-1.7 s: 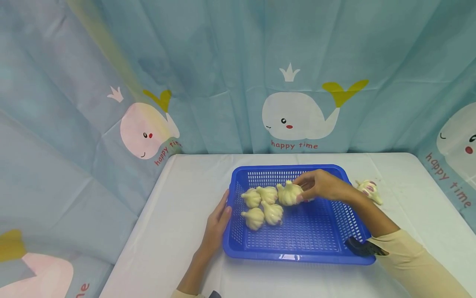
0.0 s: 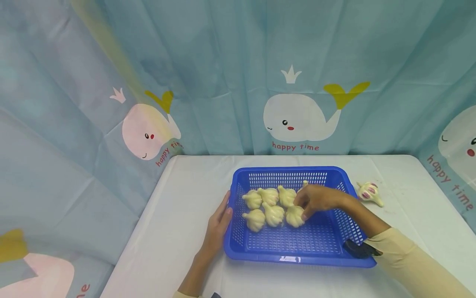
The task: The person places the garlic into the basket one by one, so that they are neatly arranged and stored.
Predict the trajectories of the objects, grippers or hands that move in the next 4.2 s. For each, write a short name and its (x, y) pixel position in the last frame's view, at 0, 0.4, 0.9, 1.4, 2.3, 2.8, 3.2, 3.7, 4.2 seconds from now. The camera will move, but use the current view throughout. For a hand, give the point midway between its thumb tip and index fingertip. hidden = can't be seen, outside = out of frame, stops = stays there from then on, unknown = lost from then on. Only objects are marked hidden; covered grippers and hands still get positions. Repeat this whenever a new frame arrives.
right hand: (295, 216) (292, 217) (293, 211) (295, 196) (328, 178) (349, 175) (361, 177) (370, 182) (367, 186)

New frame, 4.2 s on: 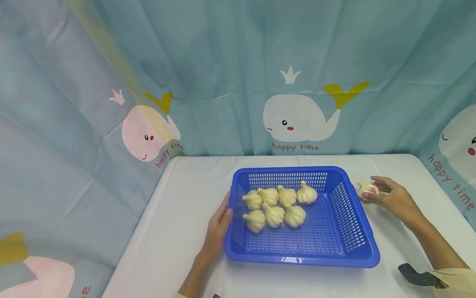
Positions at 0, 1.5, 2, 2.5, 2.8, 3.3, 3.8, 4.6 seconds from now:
garlic bulb with purple streaks: (370, 191) (375, 192) (377, 185) (377, 183) (376, 181) (376, 176) (371, 170) (364, 163)
right hand: (367, 185) (373, 189) (375, 182) (375, 180) (377, 179) (379, 173) (374, 170) (366, 164)

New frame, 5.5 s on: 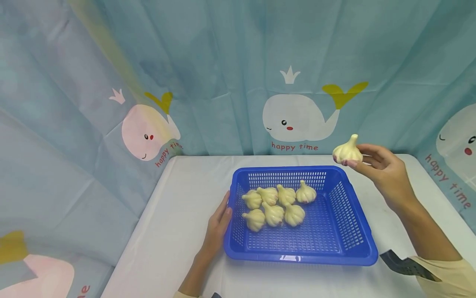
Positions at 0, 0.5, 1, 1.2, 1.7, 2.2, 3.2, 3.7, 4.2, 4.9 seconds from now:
garlic bulb with purple streaks: (347, 153) (340, 151) (329, 154) (325, 156) (316, 161) (310, 168) (306, 190) (307, 196) (311, 204) (314, 209)
right hand: (353, 156) (346, 153) (332, 155) (328, 156) (319, 161) (312, 168) (308, 187) (309, 196) (313, 203) (316, 208)

